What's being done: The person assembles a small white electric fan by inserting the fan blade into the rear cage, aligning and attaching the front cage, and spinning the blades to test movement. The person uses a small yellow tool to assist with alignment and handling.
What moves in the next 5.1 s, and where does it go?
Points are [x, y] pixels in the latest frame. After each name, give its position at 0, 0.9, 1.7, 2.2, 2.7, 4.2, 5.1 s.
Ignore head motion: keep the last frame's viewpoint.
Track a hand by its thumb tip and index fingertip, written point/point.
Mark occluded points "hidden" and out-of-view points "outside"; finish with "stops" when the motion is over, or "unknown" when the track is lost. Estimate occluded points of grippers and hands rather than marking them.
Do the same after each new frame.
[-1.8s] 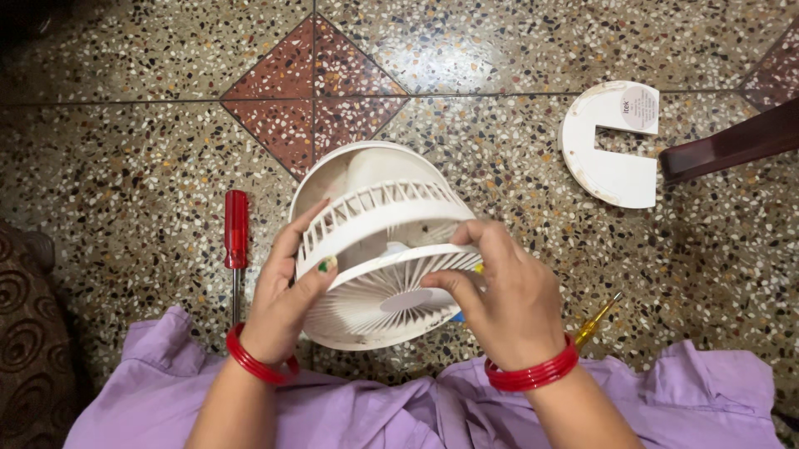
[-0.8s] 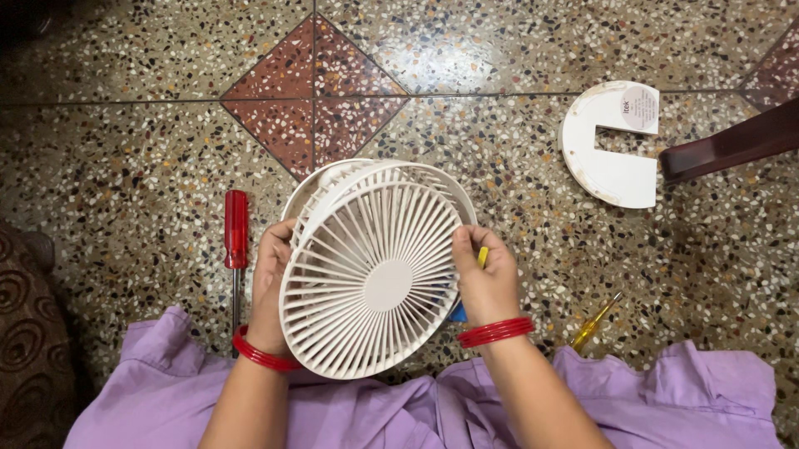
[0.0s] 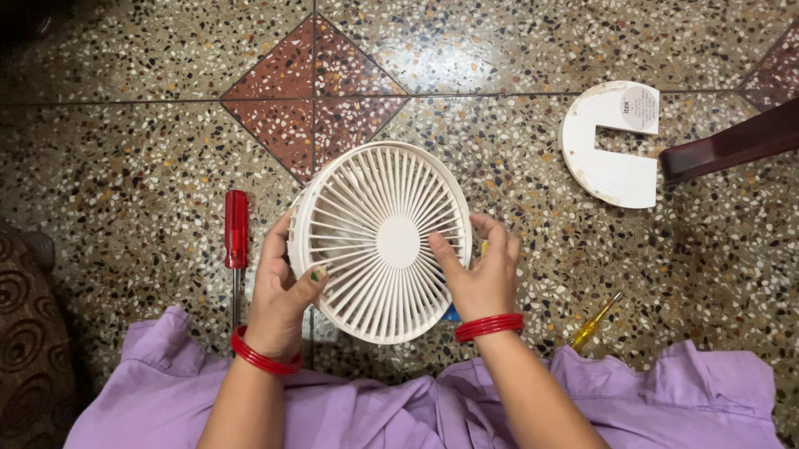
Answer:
left hand: [321, 270]/[300, 210] [322, 260]/[282, 202] [295, 272]/[276, 216] [260, 248]/[253, 215] [275, 240]/[249, 205] [284, 216]/[257, 220] [293, 270]/[287, 221]
right hand: [433, 239]/[476, 219] [410, 270]/[463, 214] [458, 243]/[470, 215] [437, 247]/[449, 213] [417, 252]/[431, 206] [390, 185]/[412, 163] [451, 275]/[455, 237]

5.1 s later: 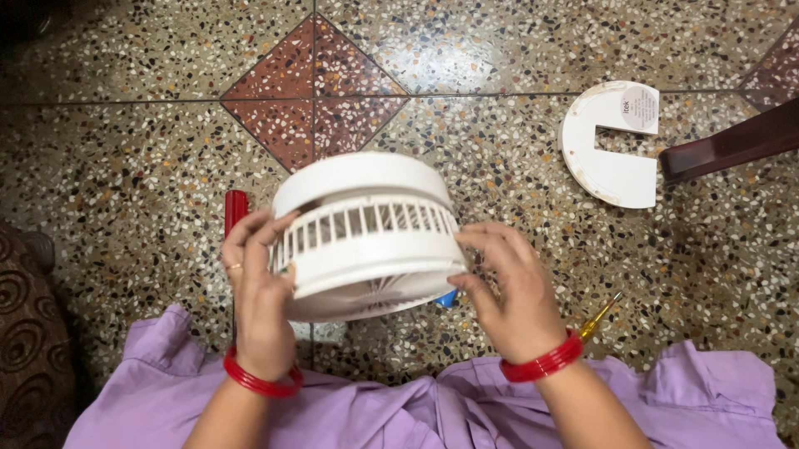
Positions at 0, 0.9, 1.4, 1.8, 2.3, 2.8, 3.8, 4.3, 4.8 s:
left hand: [294, 271]/[288, 222] [306, 267]/[305, 234] [327, 269]/[300, 221] [288, 242]/[275, 217] [276, 241]/[273, 204] [294, 265]/[277, 202] [316, 269]/[292, 205] [260, 233]/[282, 206] [218, 239]/[280, 205]
right hand: [452, 276]/[456, 238] [362, 315]/[407, 222] [381, 281]/[386, 232] [382, 313]/[388, 285] [423, 245]/[421, 241] [426, 211]/[431, 201] [426, 214]/[428, 196] [407, 240]/[412, 226] [448, 211]/[446, 207]

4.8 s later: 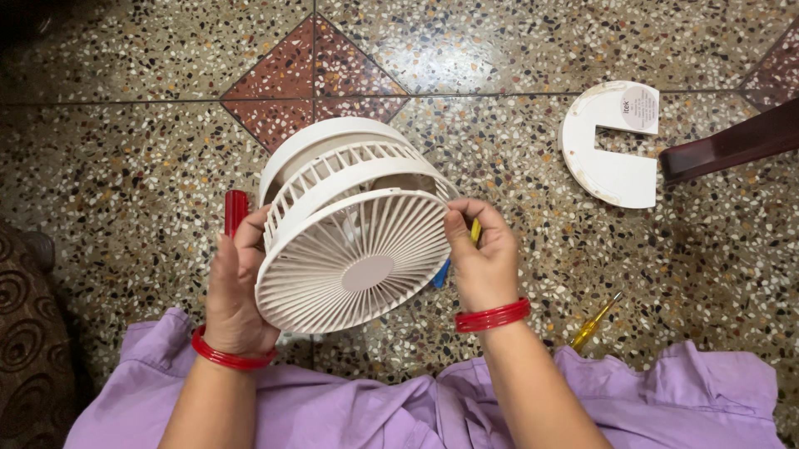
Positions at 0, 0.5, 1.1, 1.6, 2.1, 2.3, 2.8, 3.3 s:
left hand: [216, 240]/[279, 206] [267, 256]/[278, 208] [310, 268]/[290, 212] [326, 275]/[284, 210] [330, 262]/[291, 211] [329, 251]/[292, 204] [317, 246]/[287, 206] [242, 212]/[275, 204]
right hand: [447, 212]/[445, 207] [460, 205]/[462, 198] [454, 195]/[459, 193] [394, 245]/[411, 221] [388, 231]/[400, 207] [390, 218]/[405, 206] [375, 233]/[382, 187] [358, 223]/[370, 188]

